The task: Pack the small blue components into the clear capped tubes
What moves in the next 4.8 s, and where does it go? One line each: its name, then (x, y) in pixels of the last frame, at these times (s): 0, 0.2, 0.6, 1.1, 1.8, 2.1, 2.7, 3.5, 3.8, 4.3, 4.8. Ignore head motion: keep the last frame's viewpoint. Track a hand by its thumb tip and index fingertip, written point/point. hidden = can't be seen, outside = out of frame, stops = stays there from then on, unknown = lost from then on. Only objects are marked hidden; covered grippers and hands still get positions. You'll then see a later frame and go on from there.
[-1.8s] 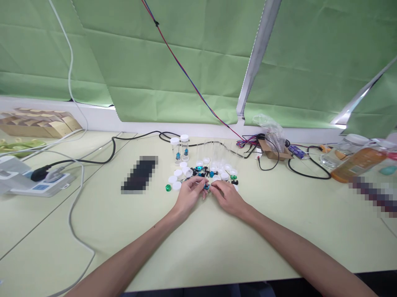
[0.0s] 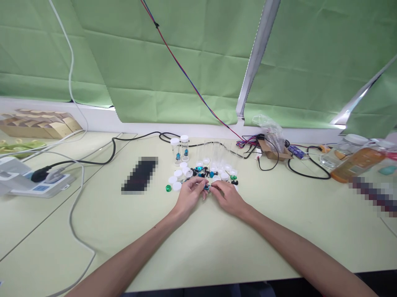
right hand: (211, 189)/(210, 193) (211, 189)/(209, 189) (210, 190)/(209, 187) (212, 187)/(211, 192) (211, 190)/(210, 190) (211, 188)/(209, 190) (212, 188)/(210, 187) (212, 189)/(210, 189) (211, 188)/(211, 190) (211, 186)/(209, 187) (216, 182)/(212, 184)

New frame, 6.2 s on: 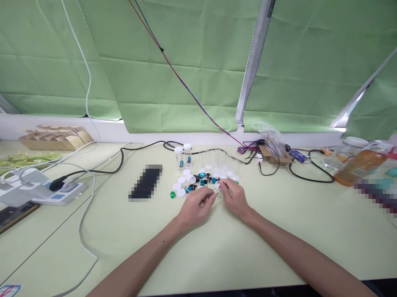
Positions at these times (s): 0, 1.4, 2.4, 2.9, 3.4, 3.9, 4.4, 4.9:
clear tube: hidden (203, 158) (217, 188) (217, 191) (216, 191) (202, 185) stops
left hand: (214, 196)/(215, 199) (222, 212)/(223, 219) (220, 215)/(226, 213) (214, 198)/(215, 185) (217, 199)/(217, 187) (206, 189)/(201, 178) stops
right hand: (222, 184)/(218, 186) (201, 158)/(201, 158) (226, 190)/(223, 190) (224, 195)/(221, 197) (226, 193)/(222, 187) (219, 188)/(216, 179) (214, 193)/(208, 185) (213, 192)/(209, 190)

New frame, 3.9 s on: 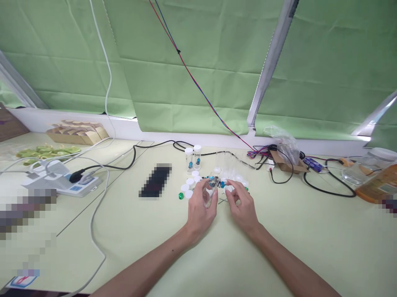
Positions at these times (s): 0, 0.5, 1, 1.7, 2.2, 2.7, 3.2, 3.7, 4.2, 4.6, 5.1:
small blue component: (216, 199) (216, 199) (216, 199) (218, 201) (236, 187) (236, 187) (233, 192) (229, 193) stops
clear tube: (211, 187) (209, 189) (209, 188) (207, 187) (213, 194) (222, 195) (221, 199) stops
left hand: (215, 192)/(210, 180) (215, 190)/(210, 182) (216, 190)/(211, 182) (215, 188)/(210, 182) (221, 195)/(219, 185) (222, 202)/(224, 189) (223, 203)/(225, 191) (222, 202)/(224, 190) stops
right hand: (228, 192)/(225, 182) (222, 196)/(217, 188) (221, 195)/(218, 193) (225, 192)/(220, 191) (251, 178)/(247, 180) (253, 177)/(250, 179) (248, 178)/(243, 179) (244, 178)/(239, 179) (243, 179)/(239, 181) (241, 180)/(240, 183) (239, 180)/(239, 184)

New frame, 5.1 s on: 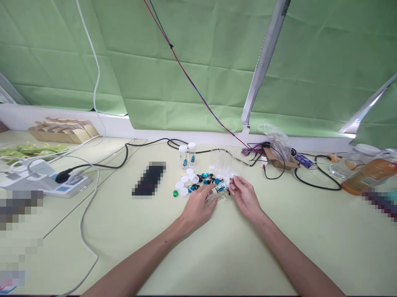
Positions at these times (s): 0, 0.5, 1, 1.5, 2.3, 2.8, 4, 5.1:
small blue component: (220, 189) (219, 189) (218, 193) (217, 195) (215, 196) (215, 195) (210, 196) (208, 195)
right hand: (234, 178)/(233, 181) (232, 178)/(233, 182) (230, 179)/(228, 182) (228, 181)/(226, 184) (226, 181)/(223, 184) (233, 178)/(227, 181) (221, 187)/(220, 182) (226, 182)/(223, 188)

